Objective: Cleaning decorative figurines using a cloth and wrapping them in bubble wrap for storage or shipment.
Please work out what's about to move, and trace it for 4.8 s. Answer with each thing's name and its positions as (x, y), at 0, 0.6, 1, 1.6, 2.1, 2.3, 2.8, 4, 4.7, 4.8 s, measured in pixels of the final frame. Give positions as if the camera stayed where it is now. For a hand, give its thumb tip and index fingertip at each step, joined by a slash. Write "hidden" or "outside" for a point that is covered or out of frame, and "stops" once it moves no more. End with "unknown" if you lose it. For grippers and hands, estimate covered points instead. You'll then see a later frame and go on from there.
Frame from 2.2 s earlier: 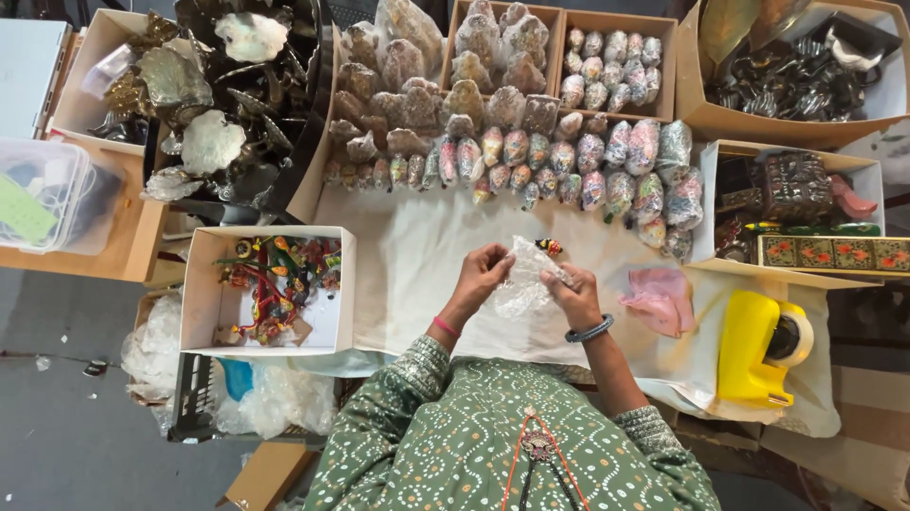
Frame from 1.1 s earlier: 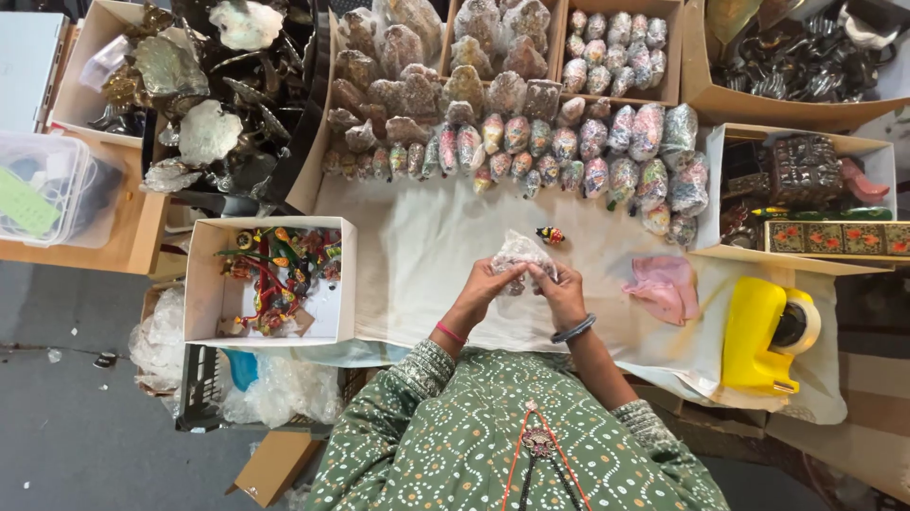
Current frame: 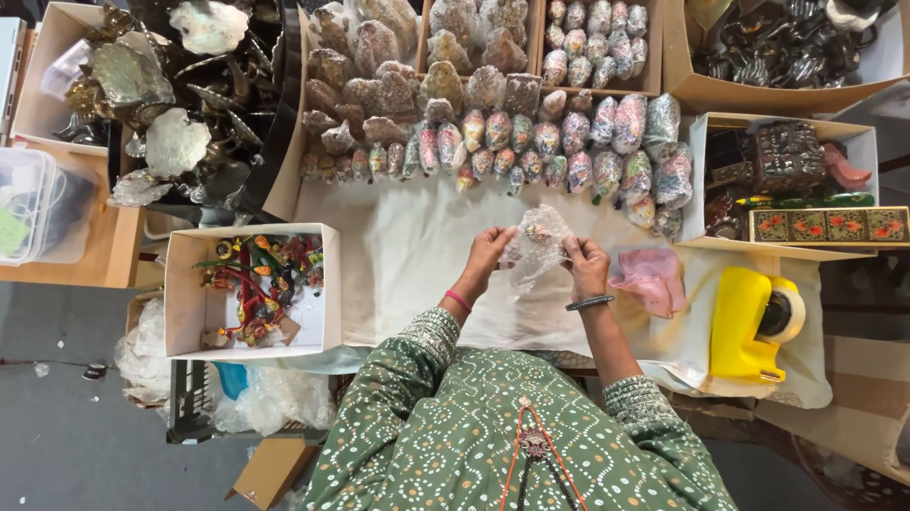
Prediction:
clear bubble wrap piece: (537, 244) (538, 242) (536, 238) (533, 236) (521, 230) (522, 227) (526, 238) (517, 235) (528, 241) (524, 244)
small painted figurine: (537, 231) (537, 231) (537, 231) (537, 231) (520, 231) (524, 232) (525, 238) (516, 250) stops
left hand: (511, 231)/(516, 238) (519, 233)/(514, 238) (503, 228)/(507, 228) (504, 220)/(504, 221) (503, 220)/(503, 221) (487, 221)/(482, 211) (506, 259)/(518, 227) (503, 246)/(525, 233) (510, 249)/(525, 245) (510, 250)/(524, 245)
right hand: (571, 238)/(569, 239) (570, 241)/(572, 240) (572, 242)/(575, 240) (567, 254)/(581, 246) (533, 244)/(533, 225) (531, 245)/(532, 226) (525, 249)/(531, 228) (532, 249)/(531, 224) (528, 235)/(540, 189) (517, 247)/(532, 200)

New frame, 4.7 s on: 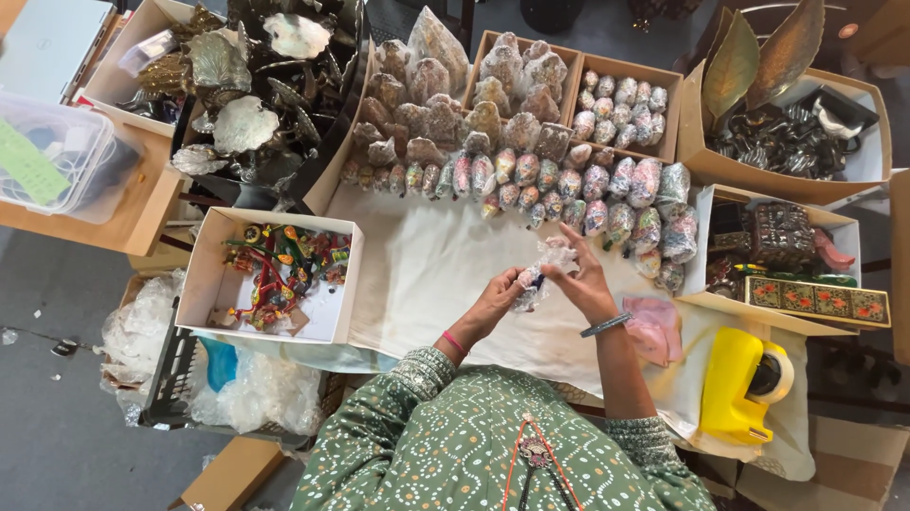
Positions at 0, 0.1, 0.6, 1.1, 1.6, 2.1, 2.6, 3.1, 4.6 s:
clear bubble wrap piece: (545, 271) (540, 273) (528, 280) (517, 277) (525, 281) (528, 280) (544, 279) (537, 271) (535, 262)
small painted figurine: (535, 282) (531, 282) (528, 277) (517, 275) (525, 278) (528, 278) (545, 277) (537, 271) (534, 262)
left hand: (527, 277)/(539, 277) (526, 278)/(538, 277) (518, 273)/(531, 270) (507, 267)/(521, 265) (514, 272)/(533, 264) (514, 276)/(523, 264) (511, 282)/(514, 265) (534, 289)/(535, 255) (540, 278)/(540, 261)
right hand: (549, 263)/(561, 226) (536, 274)/(553, 234) (542, 279)/(547, 281) (521, 291)/(524, 275) (525, 287)/(543, 250) (528, 279)/(538, 254) (560, 270)/(548, 254) (544, 276)/(544, 252) (544, 271)/(547, 259)

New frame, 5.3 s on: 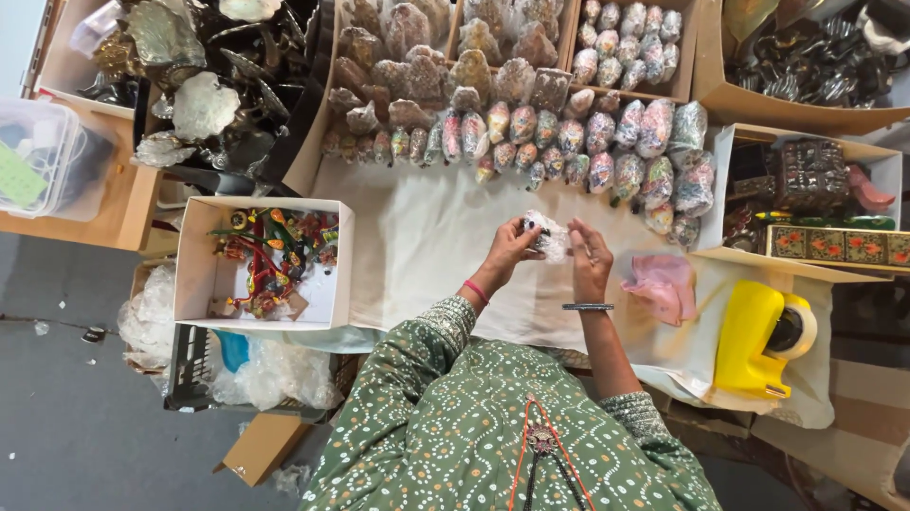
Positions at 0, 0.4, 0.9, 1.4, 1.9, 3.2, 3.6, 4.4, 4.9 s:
clear bubble wrap piece: (547, 237) (538, 231) (538, 237) (533, 233) (534, 236) (531, 249) (525, 248) (545, 249) (543, 240)
small painted figurine: (539, 233) (536, 230) (535, 235) (530, 231) (533, 235) (524, 244) (522, 246) (545, 249) (543, 240)
left hand: (538, 226)/(542, 223) (539, 229)/(537, 224) (543, 235)/(536, 230) (531, 225)/(529, 225) (539, 234)/(534, 230) (527, 240)/(524, 237) (532, 247)/(526, 241) (542, 259)/(547, 233) (543, 250)/(547, 223)
right hand: (574, 232)/(575, 218) (554, 240)/(554, 231) (553, 245)/(553, 239) (539, 269)/(547, 223) (548, 254)/(542, 241) (567, 263)/(568, 244) (540, 258)/(541, 250) (551, 254)/(549, 236) (553, 244)/(553, 232)

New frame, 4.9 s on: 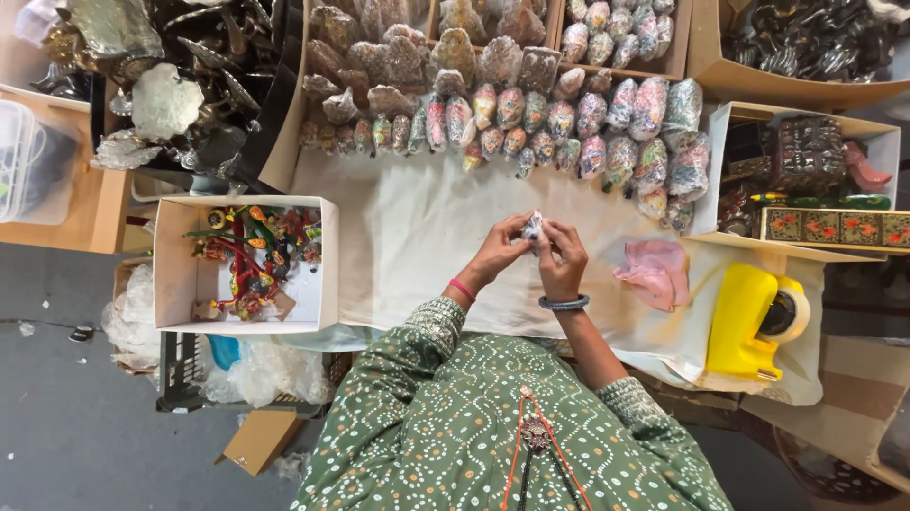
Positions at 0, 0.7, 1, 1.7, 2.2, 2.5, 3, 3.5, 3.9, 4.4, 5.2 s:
clear bubble wrap piece: (533, 229) (535, 225) (534, 217) (533, 228) (524, 214) (527, 216) (515, 224) (513, 220) (518, 218) (522, 226) (526, 226)
small painted figurine: (533, 229) (535, 225) (534, 217) (533, 227) (524, 214) (527, 216) (515, 224) (515, 223) (517, 220) (520, 224) (525, 223)
left hand: (534, 239)/(538, 210) (538, 232)/(544, 201) (538, 229)/(539, 190) (533, 230)/(541, 206) (527, 216)/(531, 195) (528, 215)/(532, 194) (517, 213)/(520, 199) (513, 205)/(514, 199) (516, 212)/(515, 206) (514, 213)/(509, 197) (534, 230)/(529, 197)
right hand: (544, 234)/(544, 220) (539, 236)/(547, 207) (543, 218)/(540, 202) (548, 216)/(542, 213) (533, 221)/(534, 203) (533, 227)/(537, 205) (524, 238)/(530, 212) (512, 245)/(528, 213) (530, 234)/(533, 219) (526, 235)/(533, 219) (539, 227)/(539, 226)

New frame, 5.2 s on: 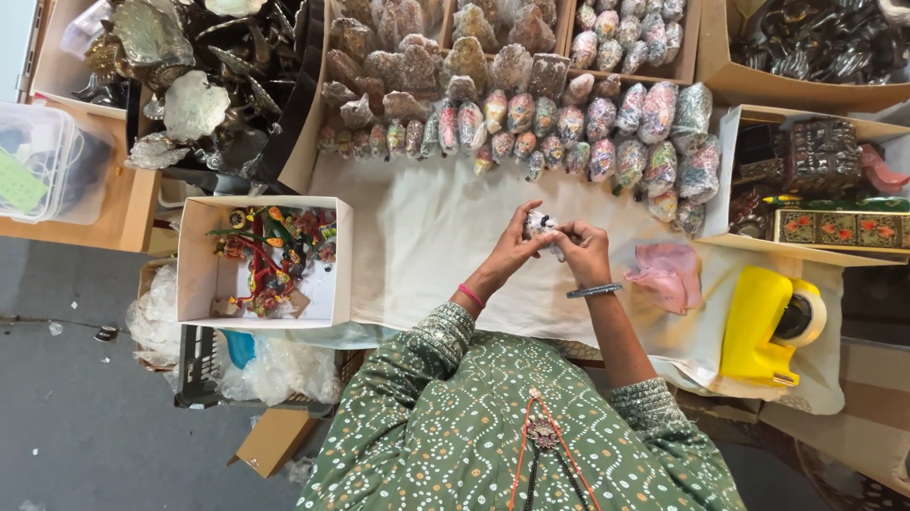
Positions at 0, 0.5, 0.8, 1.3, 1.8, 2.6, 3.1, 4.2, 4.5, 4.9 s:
small painted figurine: (539, 227) (538, 234) (546, 237) (552, 240) (534, 226) (535, 230) (533, 239) (528, 228) (534, 226) (538, 228)
left hand: (547, 233)/(543, 201) (538, 231)/(540, 194) (527, 224)/(538, 194) (542, 231)/(553, 204) (521, 212)/(535, 191) (530, 226)/(538, 210) (523, 234)/(531, 233) (521, 227)/(527, 227) (526, 225)/(534, 223) (535, 233)/(535, 225)
right hand: (553, 231)/(553, 230) (550, 242)/(550, 228) (559, 241)/(557, 216) (554, 245)/(550, 218) (561, 253)/(572, 225) (546, 239)/(549, 232) (535, 244)/(545, 222) (544, 238)/(546, 217) (533, 236)/(545, 221) (542, 236)/(550, 230)

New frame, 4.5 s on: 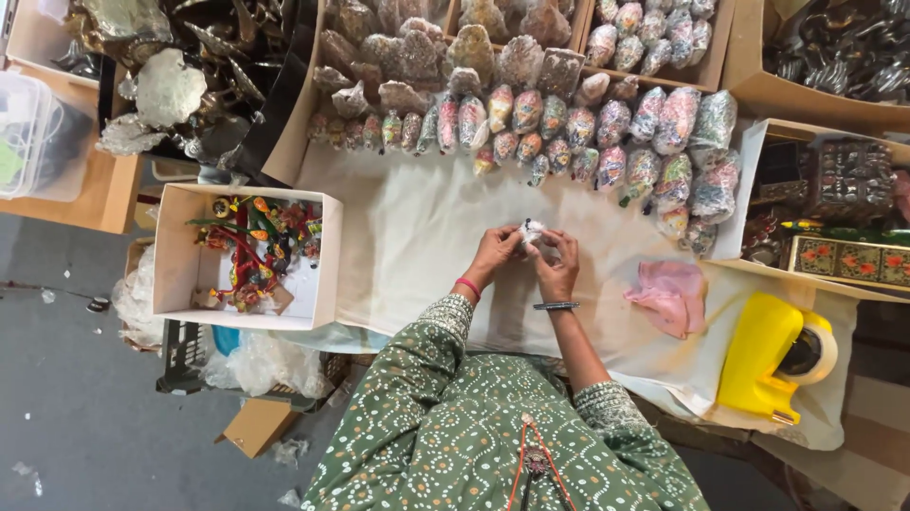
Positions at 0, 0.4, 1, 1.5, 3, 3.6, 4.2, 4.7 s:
clear bubble wrap piece: (532, 234) (535, 237) (535, 239) (541, 246) (546, 248) (541, 243) (549, 244) (544, 237)
small painted figurine: (530, 233) (534, 236) (535, 238) (541, 246) (547, 247) (542, 242) (550, 242) (544, 236)
left hand: (522, 231)/(530, 228) (531, 240)/(532, 231) (529, 237)/(529, 231) (531, 248)/(535, 237) (536, 257)/(543, 240) (537, 254)/(540, 237) (543, 250)/(543, 245) (540, 241)/(537, 235)
right hand: (528, 245)/(541, 230) (538, 245)/(546, 239) (538, 243)/(544, 235) (549, 251)/(550, 241) (552, 255)/(553, 248) (541, 258)/(543, 250) (577, 263)/(583, 259) (542, 246)/(551, 234)

